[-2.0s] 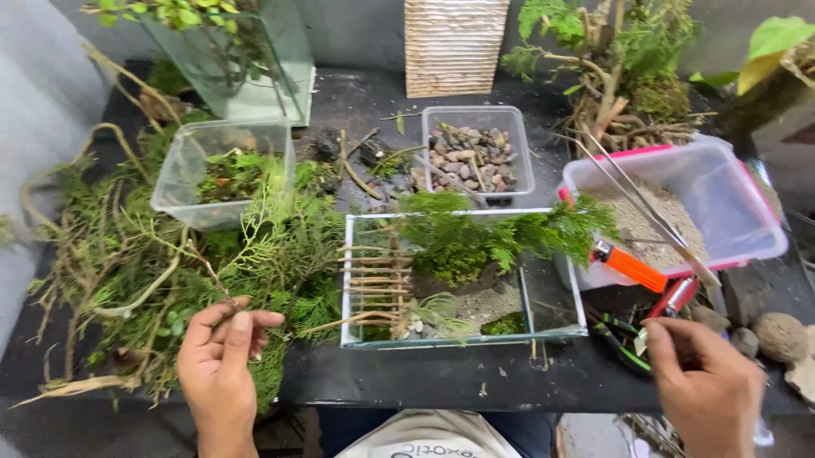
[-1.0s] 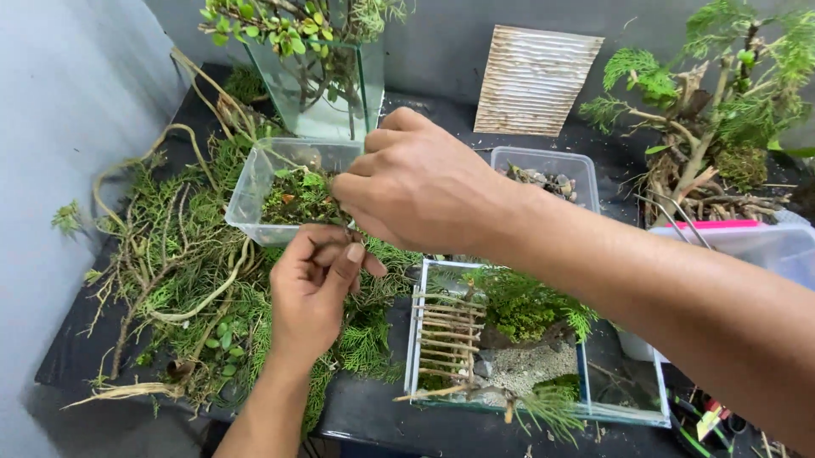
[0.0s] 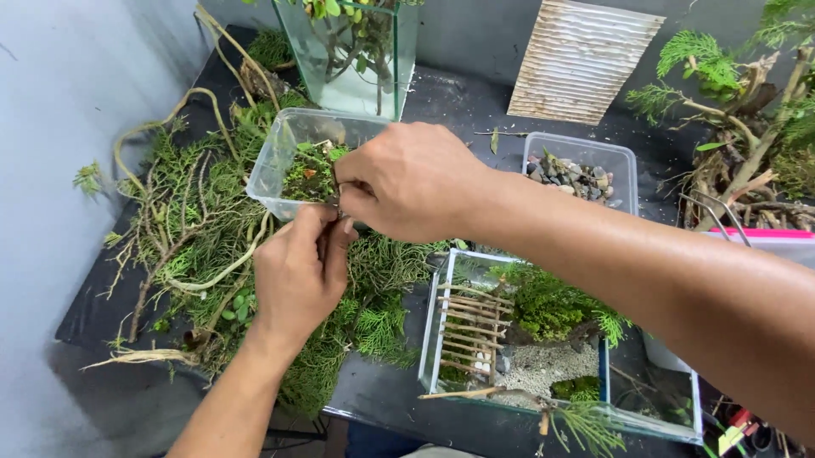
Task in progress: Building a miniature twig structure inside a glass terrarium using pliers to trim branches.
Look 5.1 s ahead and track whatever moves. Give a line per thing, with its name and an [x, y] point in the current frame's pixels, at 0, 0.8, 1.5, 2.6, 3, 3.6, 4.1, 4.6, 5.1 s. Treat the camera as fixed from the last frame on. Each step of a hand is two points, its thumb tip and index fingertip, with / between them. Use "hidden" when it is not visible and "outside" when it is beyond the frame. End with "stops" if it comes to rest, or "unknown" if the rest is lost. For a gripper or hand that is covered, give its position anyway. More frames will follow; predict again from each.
thin knobby brown twig: [337, 207] [352, 220] [334, 209] [316, 201] [310, 227] [281, 206] [302, 213] [327, 204] [335, 227]
left hand: [347, 222]/[338, 225] [347, 220]/[356, 230] [341, 218]/[353, 217] [302, 193]/[313, 197] [301, 188]/[316, 192] [256, 162]/[267, 162] [314, 202]/[302, 176] [335, 212]/[317, 184] [325, 205]/[322, 206]
right hand: [346, 190]/[378, 210] [360, 184]/[362, 179] [324, 197]/[341, 227] [335, 217]/[337, 201] [323, 218]/[326, 205] [352, 220]/[358, 229] [315, 184]/[283, 180] [325, 177]/[349, 184] [338, 207]/[339, 198]

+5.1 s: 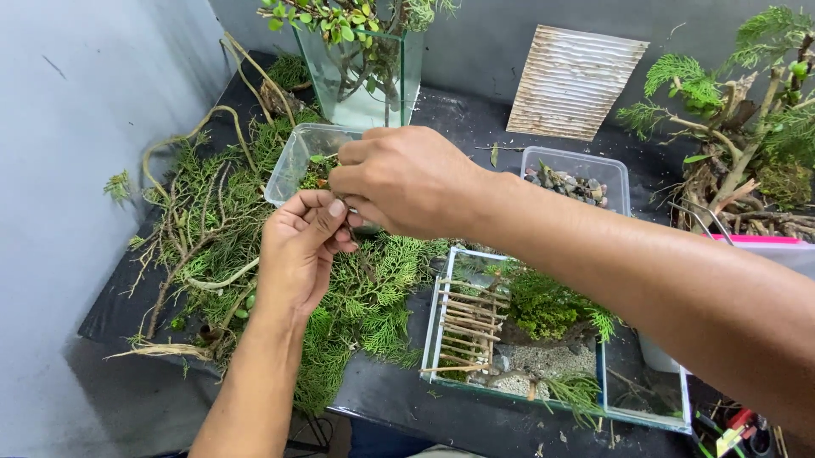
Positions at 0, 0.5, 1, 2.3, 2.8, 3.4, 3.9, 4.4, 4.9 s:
thin knobby brown twig: [348, 223] [294, 238] [242, 248] [532, 327] [485, 336] [477, 341] stops
left hand: [339, 203]/[336, 205] [284, 212]/[287, 210] [239, 267]/[235, 245] [410, 326]/[416, 311] [438, 337]/[437, 329] [437, 335]/[430, 316] [435, 334]/[427, 320] [435, 334]/[428, 324] [438, 332]/[429, 332]
right hand: [351, 204]/[352, 196] [371, 194]/[367, 194] [526, 194]/[506, 169] [568, 350]/[555, 338] [536, 358]/[521, 346] [531, 361]/[516, 349] [520, 361]/[515, 349] [539, 368]/[524, 341] [527, 364]/[517, 350]

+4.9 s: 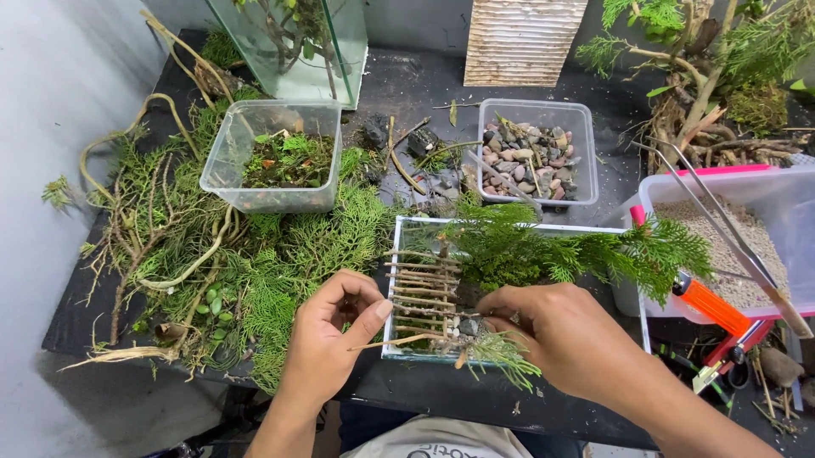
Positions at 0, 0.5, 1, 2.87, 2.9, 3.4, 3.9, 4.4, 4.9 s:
thin knobby brown twig: [439, 313] [438, 316] [444, 319] [450, 300] [451, 299] [486, 267] [521, 358] outside [512, 430]
right hand: [484, 328]/[476, 314] [485, 325]/[475, 315] [490, 333]/[482, 308] [495, 311]/[495, 310] [495, 310]/[493, 310] [538, 300]/[533, 292] outside outside/[604, 450] [645, 400]/[648, 360]

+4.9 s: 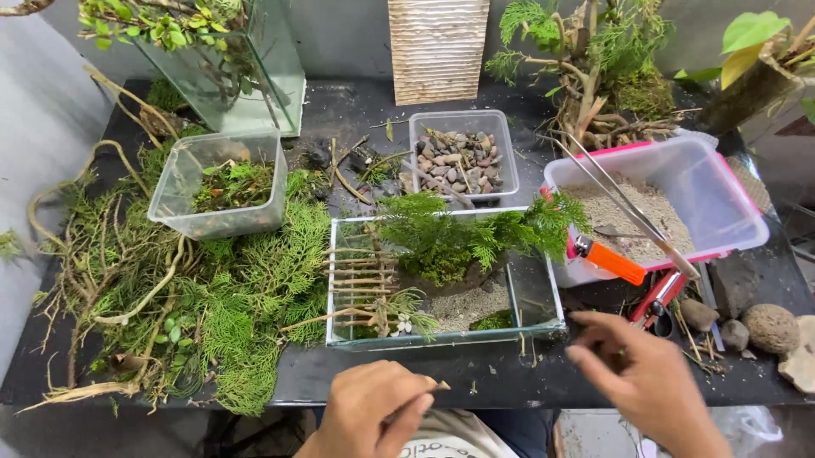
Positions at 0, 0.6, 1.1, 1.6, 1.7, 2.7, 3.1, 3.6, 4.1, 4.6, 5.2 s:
thin knobby brown twig: [437, 387] [480, 395] [507, 324] [511, 297] [510, 296] [549, 331] [553, 326] hidden hidden hidden hidden
green and black pliers: [609, 328] [600, 330] [628, 344] [581, 336] [576, 333] [623, 349] [627, 339] [657, 351] [592, 333] [584, 321] [583, 323]
left hand: [426, 397]/[432, 388] [467, 391]/[473, 388] [492, 336]/[500, 329] [498, 305]/[516, 314] [497, 304]/[516, 312] [516, 354]/[524, 342] [531, 343]/[540, 334] [440, 422]/[440, 426] [292, 354]/[314, 330] [286, 316]/[298, 326] [297, 271]/[326, 238]
right hand: [571, 357]/[572, 322] [590, 349]/[615, 343] [636, 372]/[636, 362] [594, 372]/[579, 316] [584, 367]/[579, 312] [623, 381]/[612, 317] [630, 371]/[612, 334] [680, 386]/[660, 342] [580, 348]/[611, 319] [580, 332]/[599, 310] [509, 336]/[541, 261]

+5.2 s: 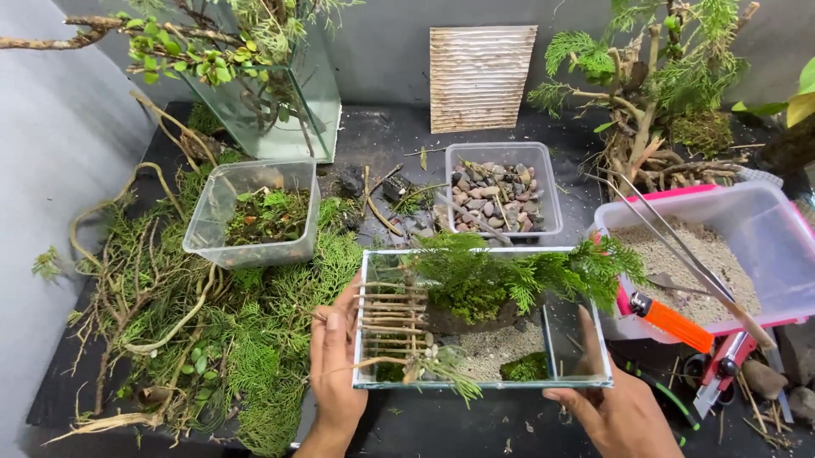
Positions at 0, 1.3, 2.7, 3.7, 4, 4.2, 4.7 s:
thin knobby brown twig: hidden hidden [450, 431] [482, 300] [477, 297] [467, 290] [440, 279]
small glass terrarium with moss and twig structure: [480, 318] [470, 294] stops
short tan twig: [391, 328] [391, 328] [391, 328] [391, 309] [390, 308] [364, 312] [343, 314]
left hand: [330, 316]/[360, 277] [331, 301]/[347, 315] outside/[432, 420] [377, 320]/[372, 308] [379, 334]/[372, 323] [323, 323]/[332, 312] [333, 319]/[345, 317]
right hand: [550, 390]/[586, 307] [547, 366]/[582, 286] [482, 429]/[489, 422] [531, 324]/[529, 315] [525, 320]/[523, 311] [513, 309]/[515, 303] [486, 296]/[484, 289]

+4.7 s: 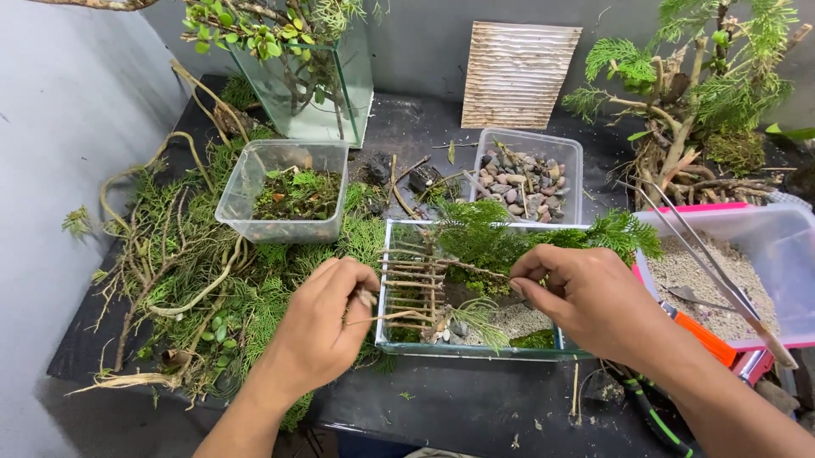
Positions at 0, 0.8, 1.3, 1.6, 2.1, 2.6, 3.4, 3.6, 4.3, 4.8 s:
thin knobby brown twig: [474, 268] [449, 277] [413, 285] stops
short tan twig: [367, 296] [394, 294] [337, 289] [351, 289] [357, 290] [361, 288] [347, 321] [396, 307] [415, 307] [409, 294]
left hand: [363, 299]/[374, 298] [379, 304]/[381, 295] [359, 282]/[355, 274] [368, 282]/[361, 275] [372, 282]/[367, 275] [372, 279]/[369, 271] [374, 304]/[368, 296] [384, 315]/[380, 308] [404, 312]/[402, 309] [378, 302]/[376, 288]
right hand: [515, 290]/[512, 284] [497, 298]/[493, 291] [501, 326]/[458, 301] [502, 332]/[458, 297] [502, 324]/[460, 294] [491, 323]/[459, 284] [476, 302]/[477, 281] [480, 303]/[469, 285] [459, 325]/[444, 304] [464, 322]/[443, 299]

